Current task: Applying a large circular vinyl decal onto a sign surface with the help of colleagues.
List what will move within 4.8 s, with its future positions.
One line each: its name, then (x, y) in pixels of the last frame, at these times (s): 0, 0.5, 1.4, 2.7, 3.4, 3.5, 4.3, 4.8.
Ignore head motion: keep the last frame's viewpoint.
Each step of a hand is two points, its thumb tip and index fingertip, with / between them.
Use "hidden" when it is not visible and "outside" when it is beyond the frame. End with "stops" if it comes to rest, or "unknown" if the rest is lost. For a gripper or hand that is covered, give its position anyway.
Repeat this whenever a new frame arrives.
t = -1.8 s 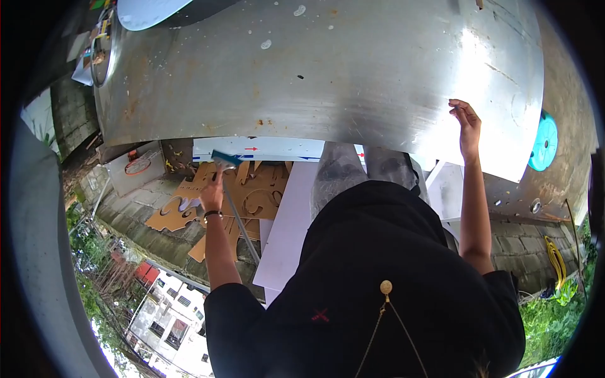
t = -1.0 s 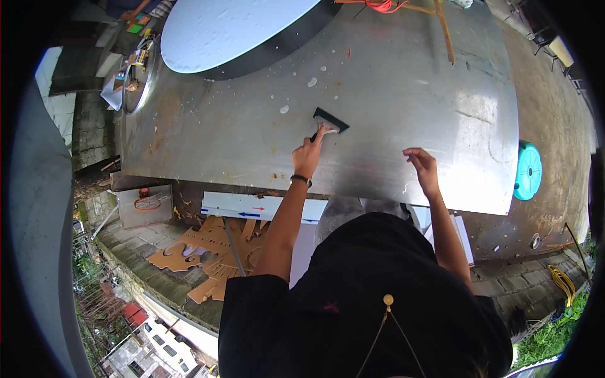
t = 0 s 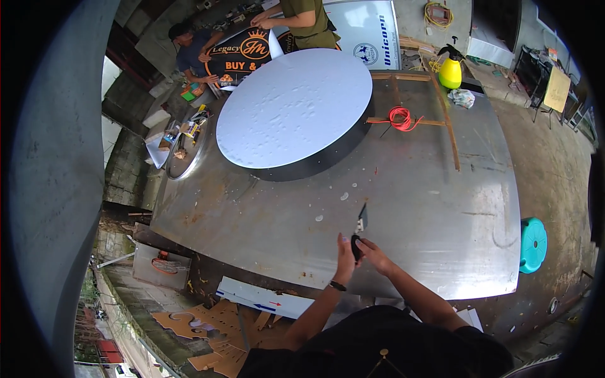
squeegee with black handle: (360, 226) (394, 194) (386, 162) (366, 190) (391, 175) stops
large round vinyl decal with white backing: (244, 54) (244, 54) (244, 54) (244, 54) (244, 54) (244, 54) (294, 97) (292, 101)
left hand: (346, 238)/(341, 233) (309, 247)/(307, 236) (276, 254)/(275, 249) (297, 174)/(330, 169) (236, 207)/(241, 207) (220, 178)/(227, 175) (226, 131)/(228, 130) (233, 141)/(231, 142)
right hand: (359, 245)/(355, 243) (387, 205)/(393, 207) (405, 162)/(401, 159) (374, 207)/(376, 192) (366, 158)/(372, 149) (353, 134)/(352, 132) (361, 108)/(357, 108) (329, 130)/(337, 128)

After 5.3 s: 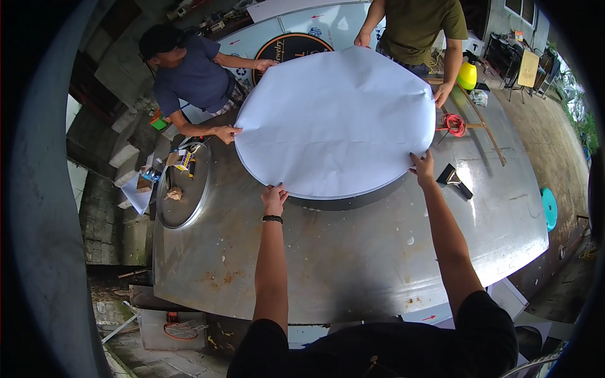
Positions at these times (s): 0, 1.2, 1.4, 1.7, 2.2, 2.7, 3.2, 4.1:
large round vinyl decal with white backing: (336, 124) (339, 127) (340, 128) (339, 129) (341, 128) (344, 128) (340, 128) (348, 129)
left hand: (283, 184)/(278, 184) (281, 191)/(277, 188) (281, 191)/(278, 188) (281, 192)/(276, 189) (281, 191)/(277, 189) (280, 191)/(275, 189) (280, 190)/(277, 188) (324, 194)/(306, 178)
right hand: (412, 153)/(418, 148) (407, 163)/(417, 158) (407, 164)/(418, 159) (406, 165)/(417, 160) (406, 165)/(417, 158) (406, 163)/(416, 160) (410, 159)/(423, 157) (388, 192)/(389, 176)

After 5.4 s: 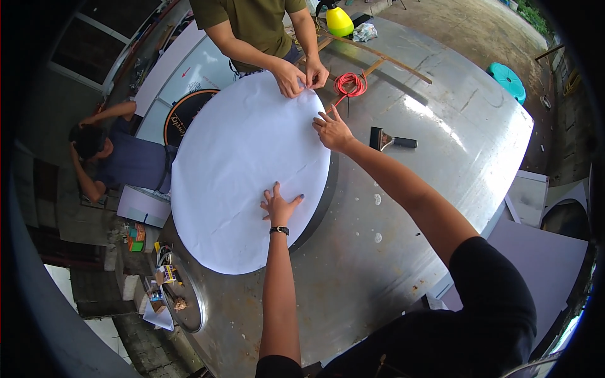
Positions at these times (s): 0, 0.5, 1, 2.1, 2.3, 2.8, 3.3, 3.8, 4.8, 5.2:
left hand: (302, 199)/(277, 184) (298, 179)/(277, 160) (307, 160)/(294, 125) stops
right hand: (321, 132)/(316, 124) (311, 136)/(314, 134) (317, 132)/(317, 126) (316, 93)/(316, 96) stops

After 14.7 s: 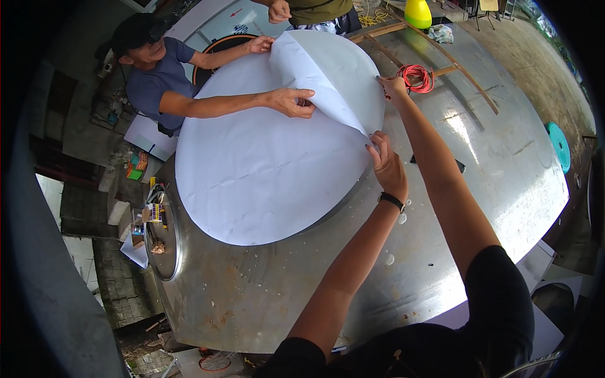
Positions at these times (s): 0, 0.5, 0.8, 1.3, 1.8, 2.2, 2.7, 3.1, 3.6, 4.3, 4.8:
left hand: (386, 156)/(378, 150) (387, 153)/(379, 149) (387, 151)/(379, 149) (388, 151)/(381, 148) (397, 163)/(382, 149) stops

